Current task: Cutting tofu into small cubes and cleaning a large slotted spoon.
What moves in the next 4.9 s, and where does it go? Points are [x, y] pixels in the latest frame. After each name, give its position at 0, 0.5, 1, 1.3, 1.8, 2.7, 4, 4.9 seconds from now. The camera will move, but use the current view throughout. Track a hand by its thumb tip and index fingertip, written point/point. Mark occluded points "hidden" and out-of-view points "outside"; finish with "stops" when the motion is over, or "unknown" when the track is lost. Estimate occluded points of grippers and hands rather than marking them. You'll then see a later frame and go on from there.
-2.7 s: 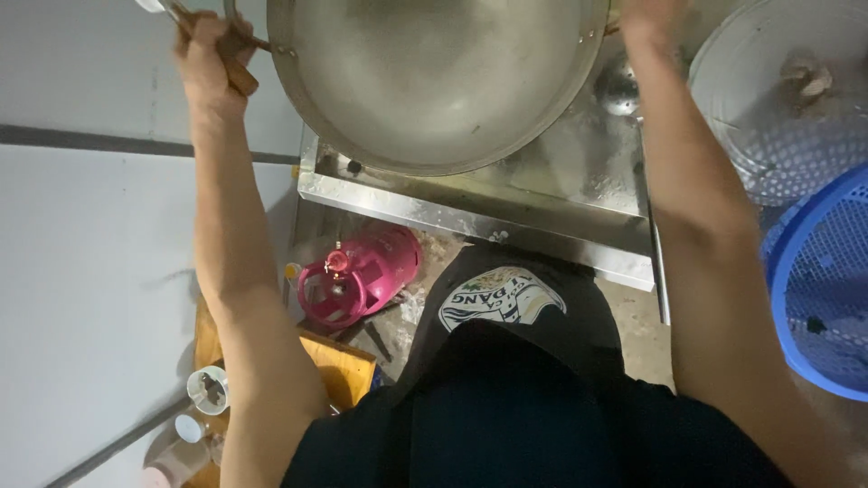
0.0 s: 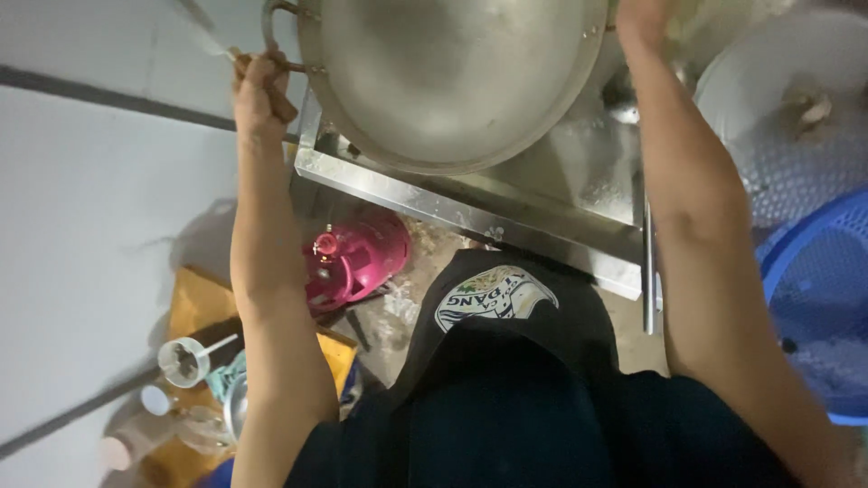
large metal wok: [454, 54] [458, 47] [437, 139] stops
cleaver with wooden handle: [220, 43] [242, 51] [327, 85] [460, 138] [555, 183] [654, 287] [614, 285] [396, 364]
black stove knob: hidden hidden hidden hidden [413, 205] [423, 206] [430, 220] [430, 220]
left hand: [269, 61]/[259, 57] [282, 63]/[278, 57] [360, 112]/[367, 108] [473, 219]/[466, 208] [409, 209]/[417, 208] [422, 198]/[425, 196] [430, 210]/[435, 218] [446, 416]/[431, 401]

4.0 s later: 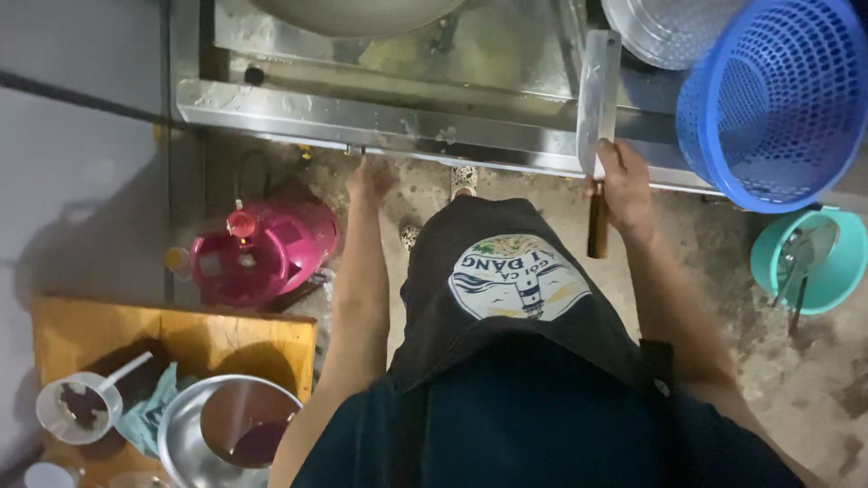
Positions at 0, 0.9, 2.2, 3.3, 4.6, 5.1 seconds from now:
cleaver with wooden handle: [598, 129] [402, 335] outside hidden hidden hidden
left hand: [367, 155]/[373, 163] [459, 334]/[437, 327] outside [420, 413]/[421, 407] [507, 381]/[494, 377] [585, 476]/[568, 469]
right hand: [600, 145]/[590, 156] [452, 277]/[452, 279] [464, 351]/[467, 348] [778, 220]/[797, 185] unknown

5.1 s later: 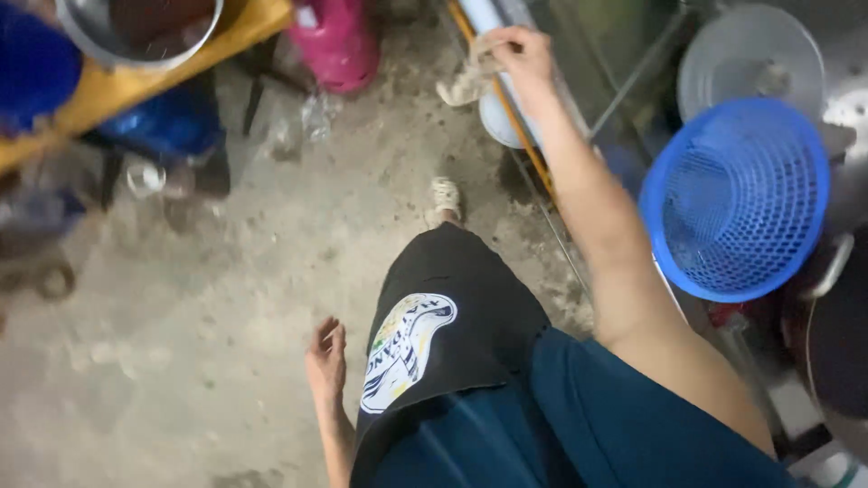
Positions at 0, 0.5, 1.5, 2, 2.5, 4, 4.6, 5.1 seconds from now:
large steel slotted spoon: [644, 65] [644, 65] hidden hidden hidden [472, 14] [341, 58] [304, 61]
beige cleaning rag: [471, 70] [311, 154] [12, 286] [196, 270] [614, 150] [314, 145] [168, 108] [138, 140]
left hand: [342, 323]/[333, 314] [274, 447]/[272, 439] outside [197, 268]/[188, 237] [250, 259]/[252, 245] [340, 192]/[306, 125] [231, 238]/[253, 250] [181, 252]/[214, 270]
right hand: [493, 44]/[486, 37] [313, 117]/[323, 118] [20, 301]/outside [189, 277]/[191, 266] [613, 145]/[613, 142] [307, 158]/[328, 147] [172, 85]/[175, 81] [139, 114]/[136, 104]

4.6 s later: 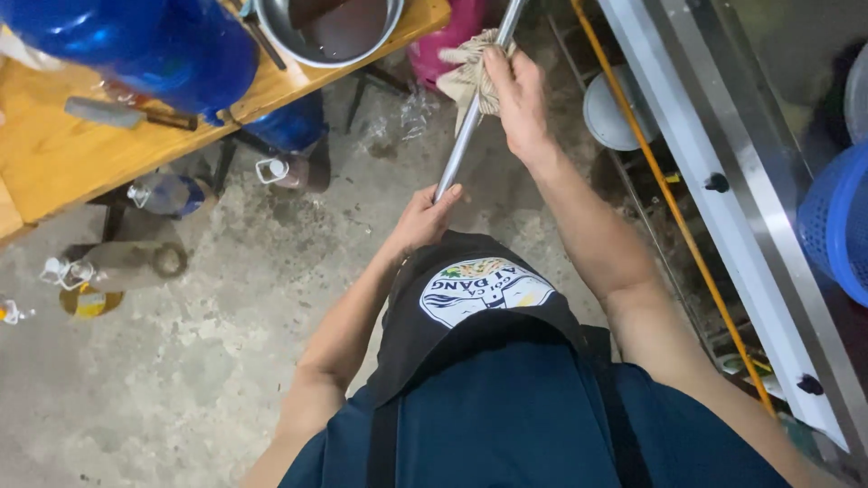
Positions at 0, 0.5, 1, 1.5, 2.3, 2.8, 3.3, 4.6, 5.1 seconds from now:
large steel slotted spoon: [499, 47] [459, 52] [486, 73] [486, 61] [524, 74] [515, 70] [531, 62] [566, 108] [534, 94]
beige cleaning rag: [471, 70] [428, 98] [480, 46] [521, 35] hidden hidden [578, 19] [589, 58] [532, 51]
left hand: [458, 192]/[465, 206] [425, 201]/[440, 220] [444, 205]/[441, 215] [435, 203]/[431, 219] [437, 181]/[413, 188] [415, 198]/[394, 197] [436, 198]/[415, 205] [495, 183]/[507, 223] [502, 141]/[522, 184]
right hand: [491, 49]/[479, 48] [445, 75]/[430, 68] [496, 22]/[498, 15] [537, 21]/[539, 26] unknown

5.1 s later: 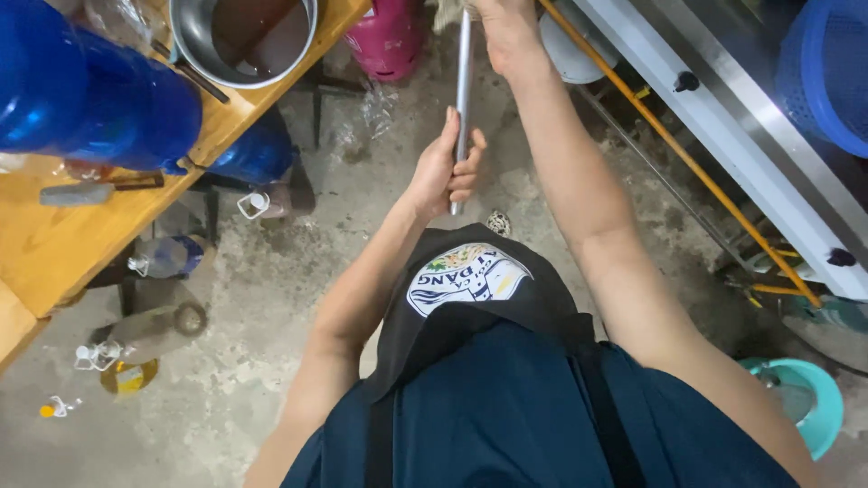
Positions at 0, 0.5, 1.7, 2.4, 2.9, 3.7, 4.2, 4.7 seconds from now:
large steel slotted spoon: [464, 54] [479, 38] outside outside outside [488, 1] [342, 27] [299, 46]
beige cleaning rag: [452, 12] outside [450, 9] [464, 42] outside [477, 29] [466, 111] [461, 152]
left hand: [444, 111]/[479, 148] [457, 85]/[495, 121] [440, 82]/[479, 124] [451, 91]/[488, 142] [471, 117]/[490, 148] [446, 75]/[453, 103] outside outside/[312, 50]
right hand: outside outside outside/[446, 2] [474, 36]/[461, 41] outside [470, 33]/[457, 28] [461, 131]/[475, 118] [467, 153]/[464, 155]

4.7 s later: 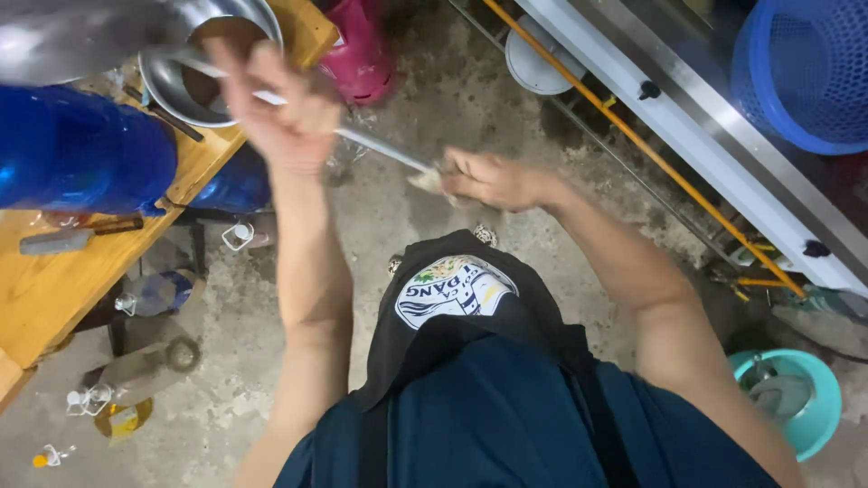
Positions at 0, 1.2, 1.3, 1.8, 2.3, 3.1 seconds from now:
large steel slotted spoon: [264, 95] [340, 117] [380, 114] [423, 109] [360, 132] [408, 137]
beige cleaning rag: [437, 182] [479, 87] [430, 104] [450, 105] [469, 105] [429, 127]
left hand: [231, 47]/[277, 99] [299, 101]/[331, 93] [332, 97]/[362, 92] [384, 89]/[413, 75] [335, 112]/[356, 95] [399, 124]/[422, 106]
right hand: [442, 183]/[440, 183] [460, 94]/[462, 91] [449, 102]/[447, 97] [441, 103]/[436, 94] [468, 117]/[472, 90] [436, 134]/[435, 123]

